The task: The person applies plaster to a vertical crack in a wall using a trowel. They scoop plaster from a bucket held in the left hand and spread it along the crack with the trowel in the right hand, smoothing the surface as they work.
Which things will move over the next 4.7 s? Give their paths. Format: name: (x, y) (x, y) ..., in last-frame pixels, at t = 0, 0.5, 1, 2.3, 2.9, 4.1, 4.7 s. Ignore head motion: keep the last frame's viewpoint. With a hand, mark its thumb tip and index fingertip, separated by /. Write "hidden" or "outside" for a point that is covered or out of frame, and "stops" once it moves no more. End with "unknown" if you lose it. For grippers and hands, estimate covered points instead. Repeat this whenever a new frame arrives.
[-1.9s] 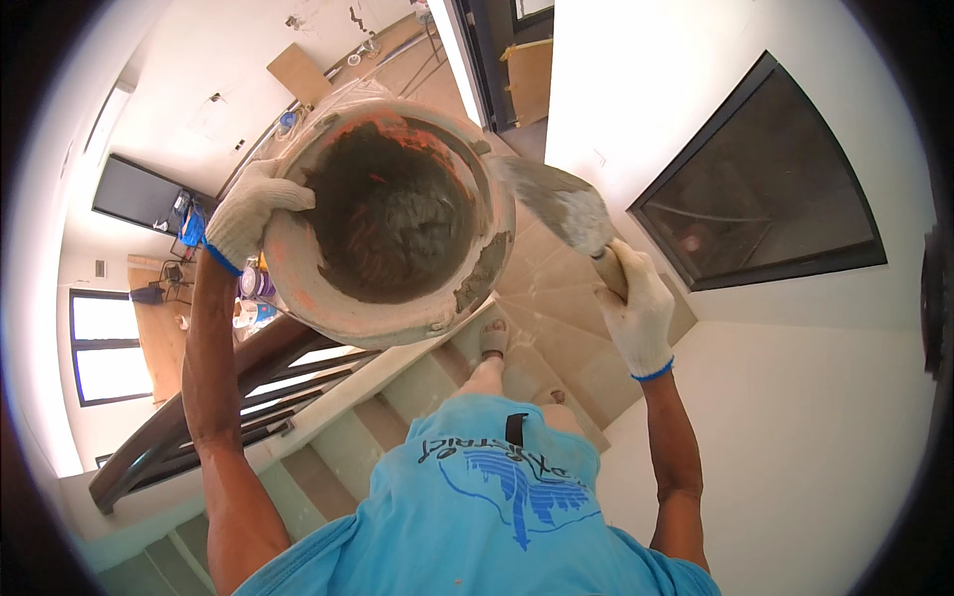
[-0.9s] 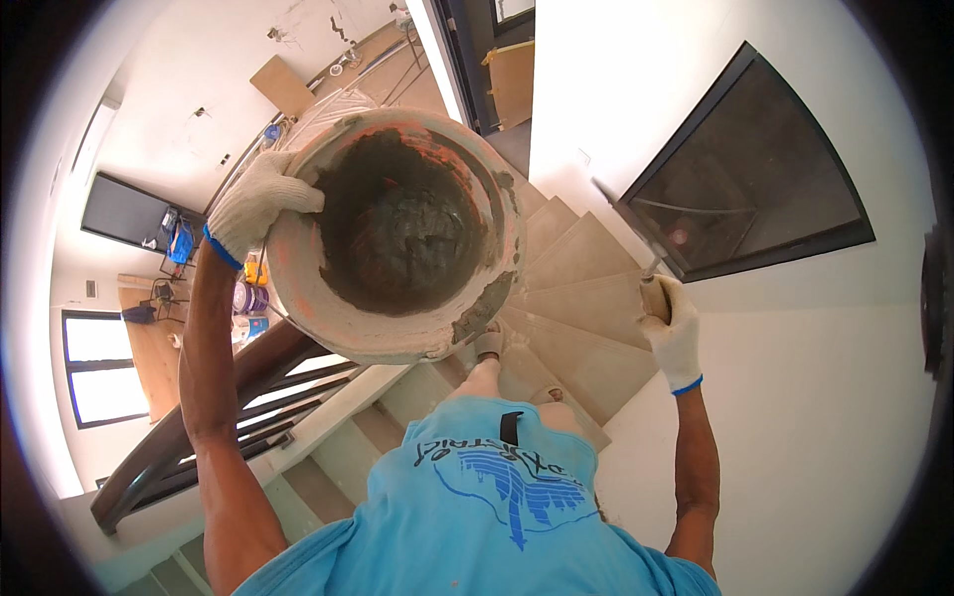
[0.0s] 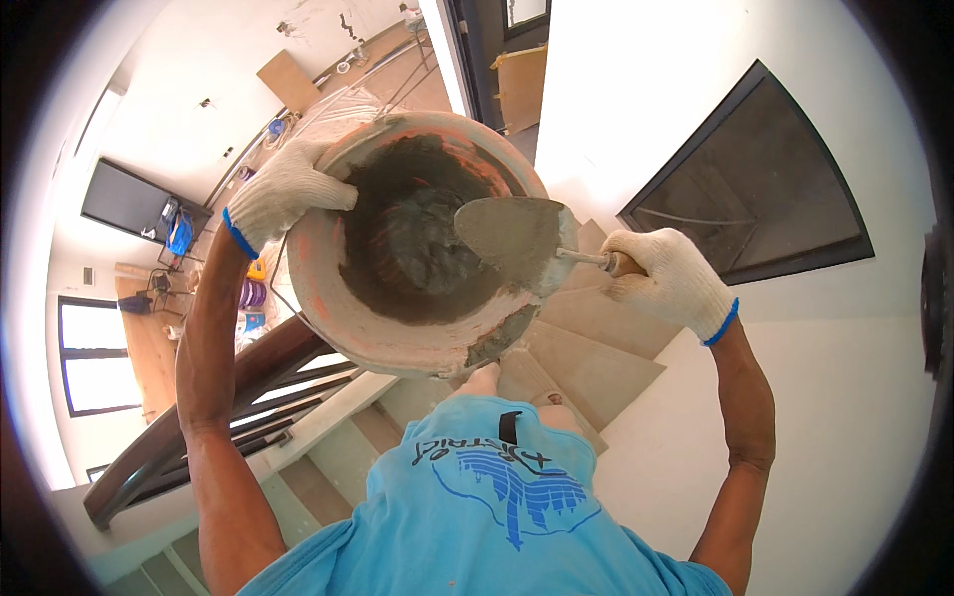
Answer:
orange plaster bucket: (419, 243) (422, 246) (417, 258) (425, 240) (426, 239) (439, 238) (438, 235)
wooden-handled metal trowel: (549, 253) (588, 268) (645, 315) (581, 267) (574, 258) (618, 255) (600, 273)
left hand: (350, 198)/(359, 180) (354, 198)/(371, 172) (348, 196)/(362, 173) (357, 193)/(371, 173) (360, 189)/(370, 172) (389, 184)/(386, 166) (391, 177)/(390, 162)
right hand: (614, 284)/(618, 263) (645, 295)/(657, 282) (680, 330)/(678, 326) (593, 298)/(577, 292) (618, 289)/(616, 274) (686, 300)/(661, 255) (673, 300)/(653, 265)

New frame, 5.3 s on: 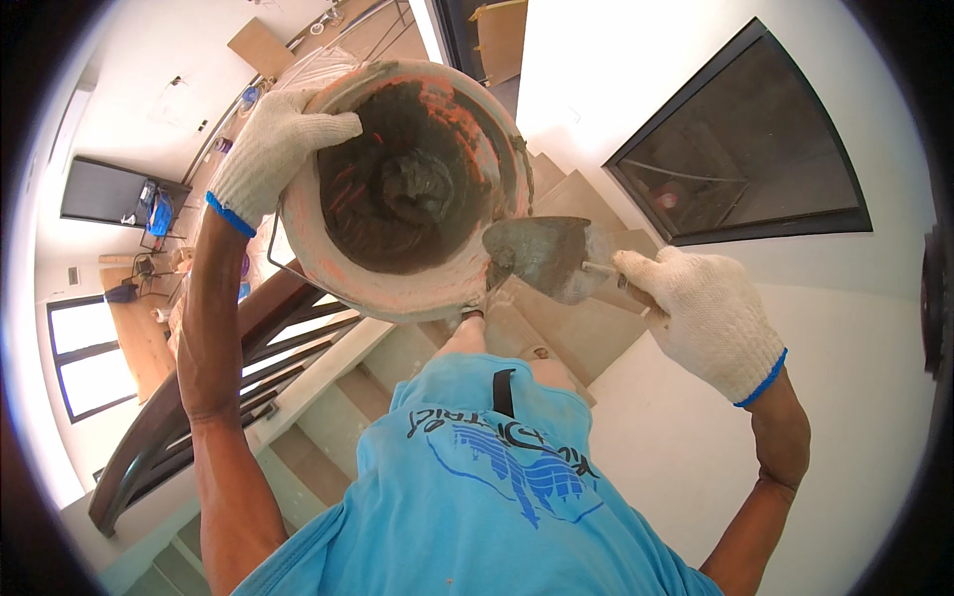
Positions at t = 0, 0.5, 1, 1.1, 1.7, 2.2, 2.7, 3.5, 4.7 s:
orange plaster bucket: (405, 191) (414, 189) (408, 202) (411, 205) (447, 229) (524, 256) (571, 287) (601, 304) (609, 285)
wooden-handled metal trowel: (574, 264) (556, 292) (544, 201) (537, 201) (533, 246) (598, 287) (629, 312) (662, 322) (665, 333)
left hand: (350, 126)/(356, 104) (363, 126)/(367, 105) (351, 145)/(358, 123) (350, 155)/(354, 135) (390, 182)/(397, 152) (478, 213)/(467, 179) (539, 248)/(524, 214) (582, 265)/(574, 236) (597, 232)/(606, 211)
right hand: (659, 302)/(635, 265) (633, 307)/(611, 288) (644, 270)/(613, 212) (638, 266)/(614, 211) (612, 291)/(583, 245) (653, 327)/(648, 298) (674, 356)/(674, 329) (684, 369)/(688, 353) (667, 397)/(683, 370)

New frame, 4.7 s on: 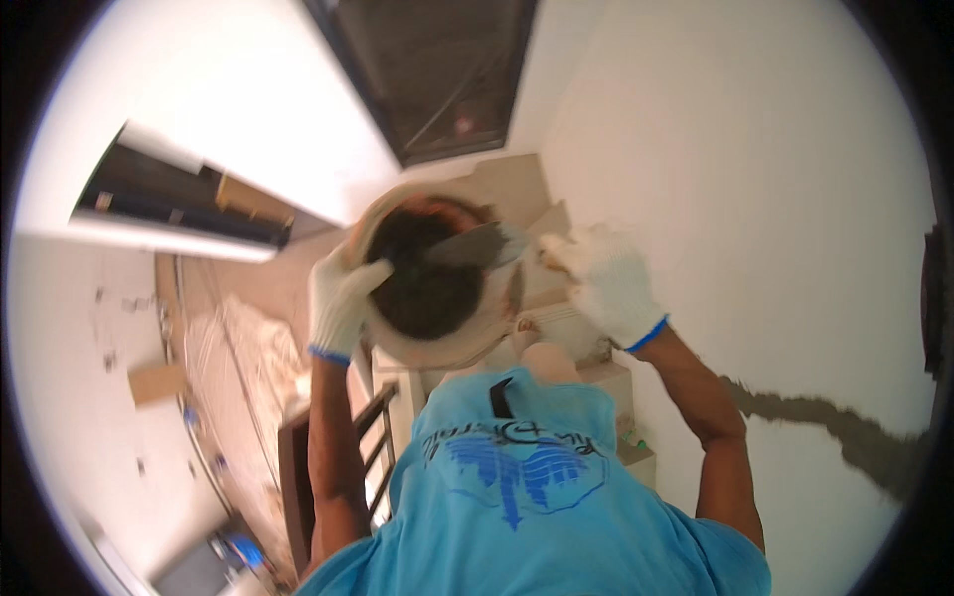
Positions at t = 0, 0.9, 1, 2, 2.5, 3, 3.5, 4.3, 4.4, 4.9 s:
orange plaster bucket: (435, 276) (444, 277) (457, 274) (553, 273) (572, 275) (550, 266) (581, 259) (588, 260) (591, 262) (581, 248)
wooden-handled metal trowel: (504, 246) (531, 311) (544, 318) (658, 352) (650, 358) (663, 370) (697, 382) (808, 456) (836, 508) hidden
left hand: (378, 269)/(372, 244) (398, 267)/(399, 245) (411, 265)/(412, 241) (529, 245)/(532, 222) (546, 241)/(552, 222) (507, 237)/(520, 205) (504, 236)/(516, 212) (509, 237)/(502, 219) (513, 236)/(508, 218) (492, 233)/(488, 200)
right hand: (572, 274)/(553, 244) (554, 362)/(551, 327) (564, 360)/(571, 325) (627, 402)/(643, 380) (618, 411)/(629, 389) (626, 413)/(637, 391) (652, 414)/(664, 399) (749, 479)/(774, 461) (786, 508)/(814, 503) unknown

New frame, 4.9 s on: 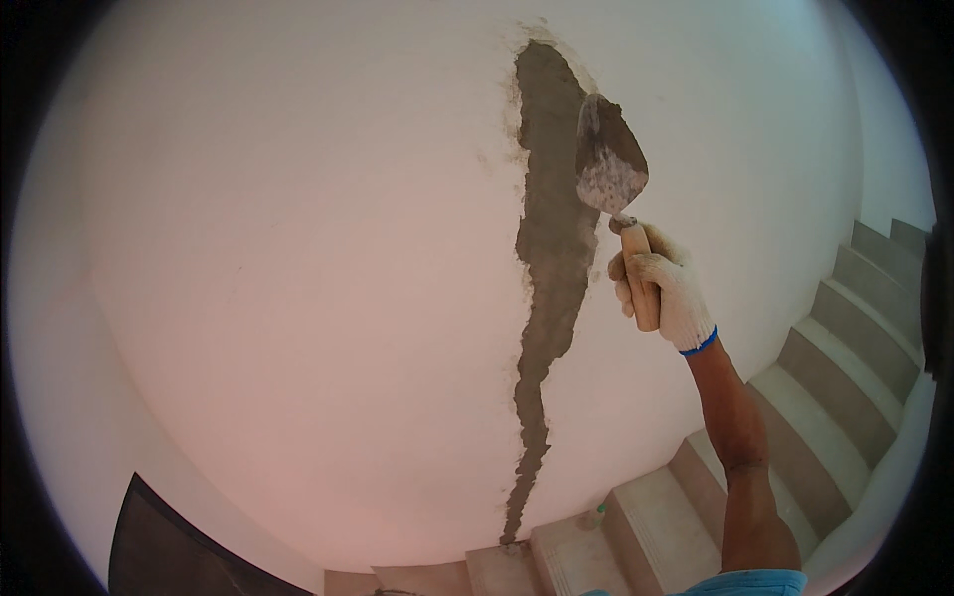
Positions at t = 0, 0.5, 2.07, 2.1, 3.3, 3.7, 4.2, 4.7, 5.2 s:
orange plaster bucket: (396, 593) hidden outside outside outside outside outside stops
wooden-handled metal trowel: (617, 186) (598, 203) (472, 552) (473, 552) (495, 516) (486, 547) (467, 577) (453, 588) outside
right hand: (639, 258)/(614, 228) (627, 266)/(633, 231) (515, 535)/(495, 526) (515, 535)/(494, 526) (535, 521)/(518, 508) (533, 528)/(513, 520) (492, 541)/(481, 536) (464, 553)/(462, 550) (454, 569)/(450, 568)

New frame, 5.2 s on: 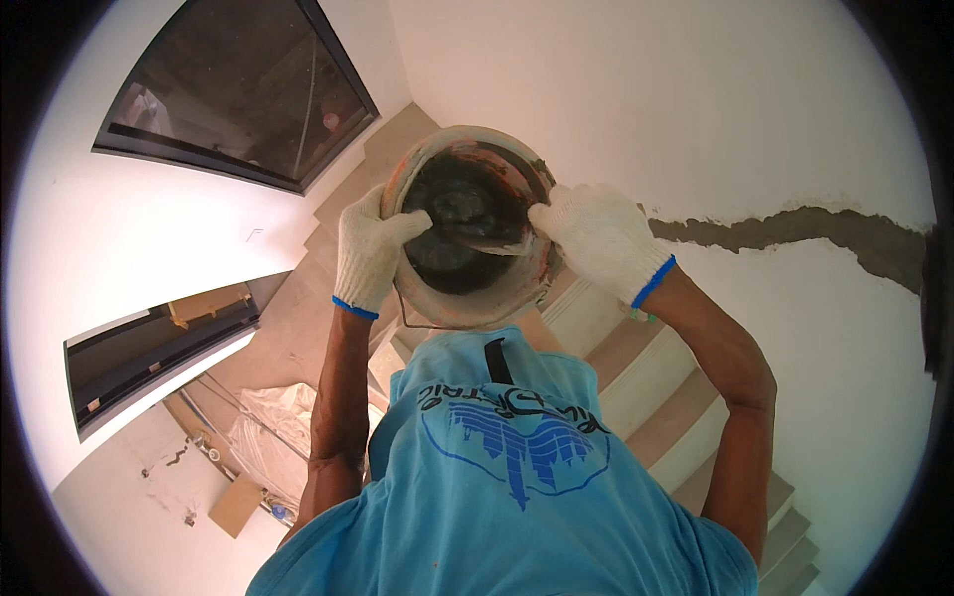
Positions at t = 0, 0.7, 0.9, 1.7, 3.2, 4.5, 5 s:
orange plaster bucket: (471, 225) (480, 230) (481, 231) (474, 226) (488, 196) (470, 193) (470, 207)
wooden-handled metal trowel: (504, 246) (501, 251) (501, 254) (515, 258) (529, 253) (550, 249) (703, 288)
left hand: (421, 215)/(415, 193) (436, 221)/(427, 195) (437, 220)/(429, 196) (427, 217)/(416, 195) (413, 211)/(409, 180) (405, 211)/(400, 167) (398, 227)/(390, 176)
right hand: (561, 232)/(557, 225) (554, 243)/(544, 233) (549, 244)/(540, 238) (580, 254)/(566, 241) (571, 296)/(559, 287) (565, 302)/(553, 278) (661, 361)/(665, 313)

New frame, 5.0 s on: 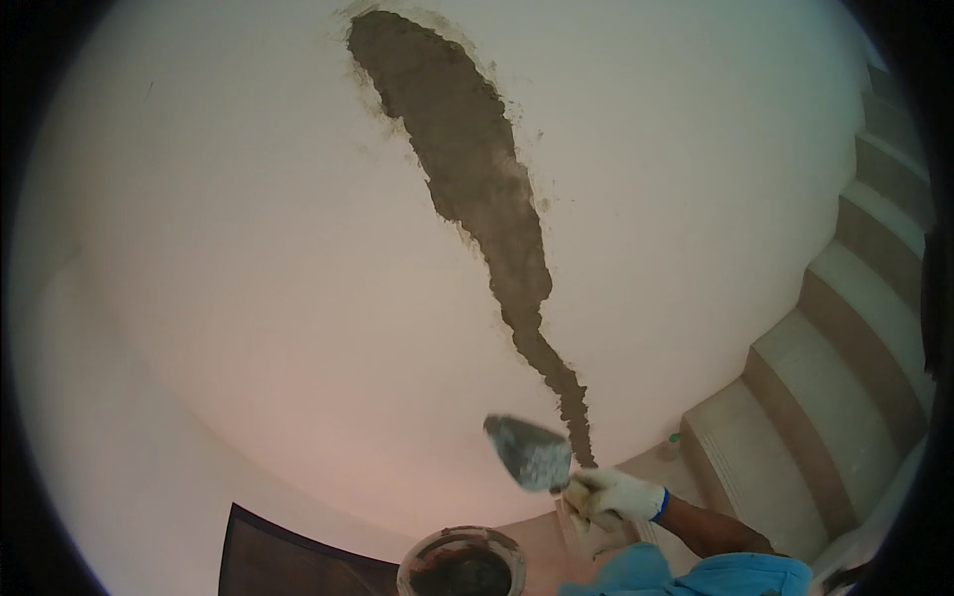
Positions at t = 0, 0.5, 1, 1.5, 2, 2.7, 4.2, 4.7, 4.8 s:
wooden-handled metal trowel: (543, 463) (573, 262) (559, 220) (536, 158) (537, 138) (547, 132) (525, 155) (529, 104) (524, 105)
left hand: outside/(411, 589) outside outside outside outside outside outside stops
right hand: (585, 509)/(557, 494) (606, 347)/(574, 300) (593, 298)/(573, 248) (579, 232)/(580, 173) (590, 203)/(578, 148) (609, 196)/(587, 146) (593, 206)/(564, 154) (588, 162)/(569, 110) (588, 161)/(564, 109)

